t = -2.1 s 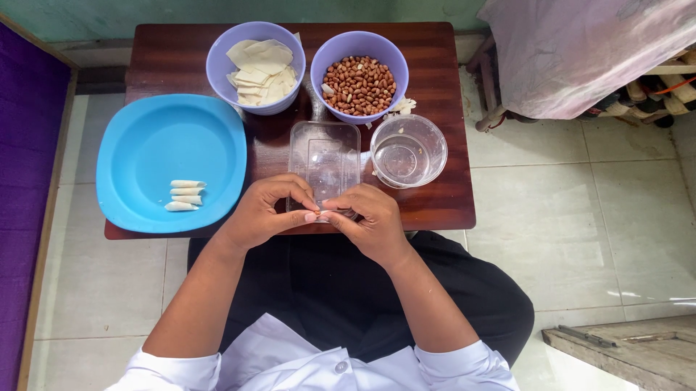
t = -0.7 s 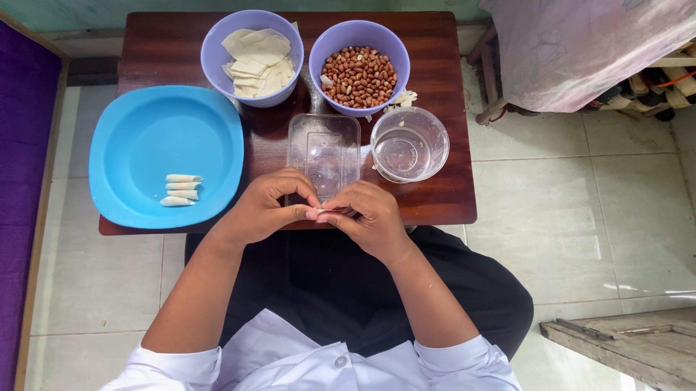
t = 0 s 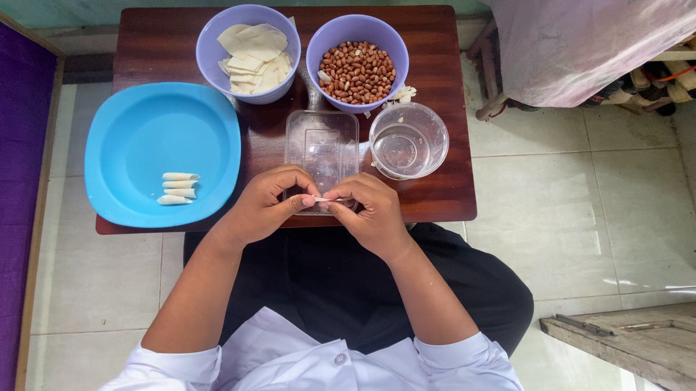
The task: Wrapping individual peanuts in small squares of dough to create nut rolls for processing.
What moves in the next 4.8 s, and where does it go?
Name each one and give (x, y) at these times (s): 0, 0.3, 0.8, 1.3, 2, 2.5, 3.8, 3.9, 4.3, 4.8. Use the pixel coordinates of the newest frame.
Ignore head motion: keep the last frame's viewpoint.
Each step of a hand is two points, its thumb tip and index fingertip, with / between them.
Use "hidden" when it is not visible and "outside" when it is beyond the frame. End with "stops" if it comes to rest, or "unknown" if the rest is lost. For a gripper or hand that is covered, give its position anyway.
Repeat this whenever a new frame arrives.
small white dough roll: (325, 200) (325, 199) (328, 198) (329, 198) (333, 201) (336, 201) (339, 195) (339, 196) (331, 201) (324, 199)
left hand: (318, 196)/(317, 201) (317, 191)/(320, 198) (319, 194)/(326, 199) (320, 202)/(316, 192) (317, 190)/(324, 187) (321, 192)/(334, 189) (330, 212)/(338, 160) (324, 203)/(332, 158) (323, 209)/(320, 191) (318, 204)/(314, 191)
right hand: (320, 201)/(324, 198) (321, 199)/(325, 196) (322, 197)/(329, 195) (323, 197)/(326, 195) (321, 200)/(326, 196) (324, 193)/(330, 192) (326, 191)/(329, 184) (327, 190)/(329, 185) (318, 198)/(324, 192) (323, 198)/(327, 194)

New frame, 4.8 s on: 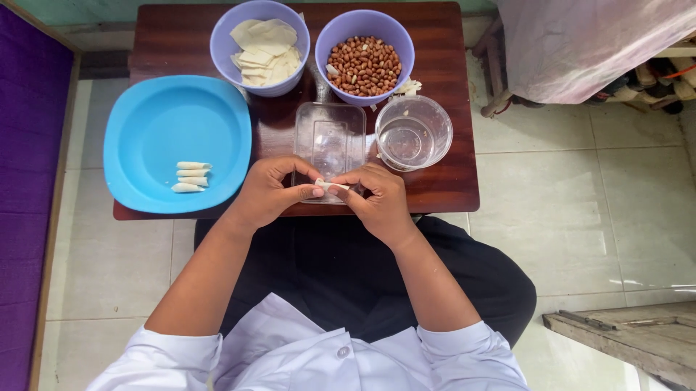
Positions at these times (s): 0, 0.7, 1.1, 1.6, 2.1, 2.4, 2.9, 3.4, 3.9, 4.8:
small white dough roll: (331, 187) (327, 180) (328, 180) (327, 176) (326, 177) (326, 175) (327, 181) (327, 178) (333, 172) (326, 184)
left hand: (325, 192)/(321, 179) (322, 181)/(326, 175) (321, 182)/(326, 175) (320, 179)/(326, 175) (318, 175)/(324, 173) (320, 177)/(327, 173) (330, 194)/(326, 180) (326, 182)/(332, 171) (332, 191)/(343, 159) (327, 199)/(323, 183)

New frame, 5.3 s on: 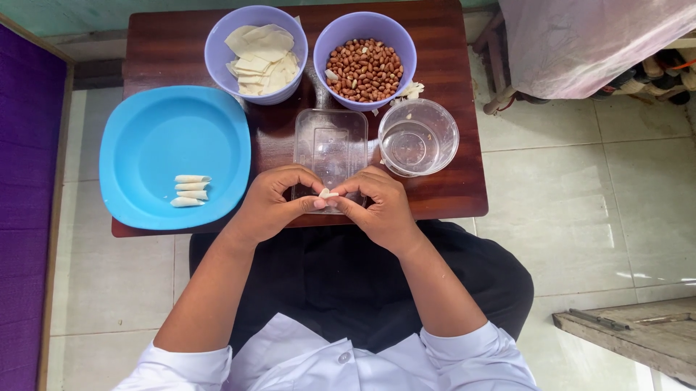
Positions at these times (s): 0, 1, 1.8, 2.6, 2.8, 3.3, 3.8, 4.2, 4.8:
small white dough roll: (327, 194) (329, 193) (329, 198) (319, 189) (314, 187) (321, 196) (316, 192) (321, 189) (325, 188)
left hand: (329, 202)/(326, 194) (328, 195)/(334, 194) (330, 206)/(341, 202) (321, 190)/(333, 198) (317, 186)/(332, 184) (329, 200)/(341, 182) (329, 201)/(327, 188) (325, 196)/(323, 182) (325, 195)/(324, 182)
right hand: (329, 199)/(333, 197) (327, 197)/(337, 190) (322, 208)/(339, 189) (322, 207)/(341, 190) (317, 208)/(335, 200) (320, 201)/(326, 196) (323, 197)/(325, 195) (324, 196)/(326, 182) (328, 195)/(329, 185)

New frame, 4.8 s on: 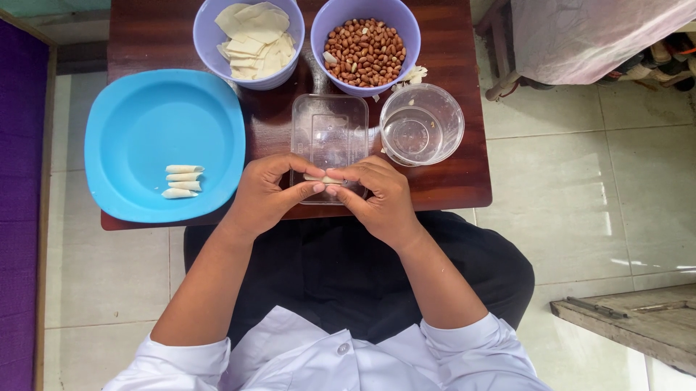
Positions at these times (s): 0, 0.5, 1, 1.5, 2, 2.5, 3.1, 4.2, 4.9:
small white dough roll: (325, 179) (325, 177) (328, 177) (324, 174) (324, 181) (223, 192) (143, 172) (303, 213) (355, 233)
left hand: (325, 185)/(323, 172) (326, 182)/(325, 169) (325, 184)/(325, 170) (326, 188)/(323, 162) (321, 195)/(311, 168) (209, 197)/(207, 176) (135, 178)/(114, 150) (310, 219)/(300, 195) (344, 237)/(352, 209)
right hand: (328, 186)/(330, 175) (330, 181)/(331, 177) (334, 181)/(335, 175) (336, 178)/(338, 173) (338, 186)/(340, 178) (239, 198)/(241, 186) (165, 176)/(158, 169) (303, 227)/(299, 236) (347, 242)/(350, 219)

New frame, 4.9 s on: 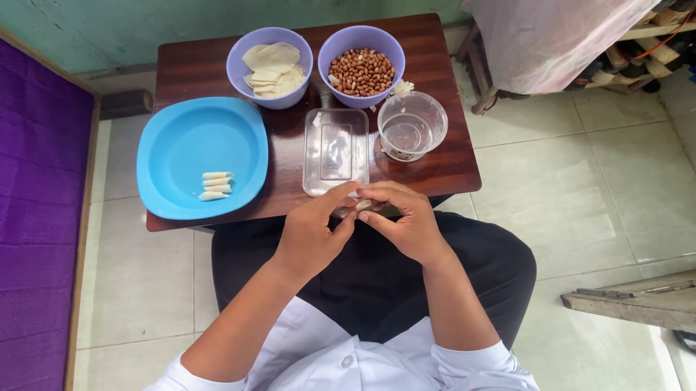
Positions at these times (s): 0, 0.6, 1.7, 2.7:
small white dough roll: (362, 204) (358, 209) (210, 162) (209, 164)
left hand: (353, 212)/(358, 184) (353, 213)/(359, 196) (200, 165)/(208, 143) (196, 168)/(210, 155)
right hand: (356, 212)/(357, 191) (364, 211)/(365, 203) (222, 160)/(213, 158) (224, 167)/(218, 165)

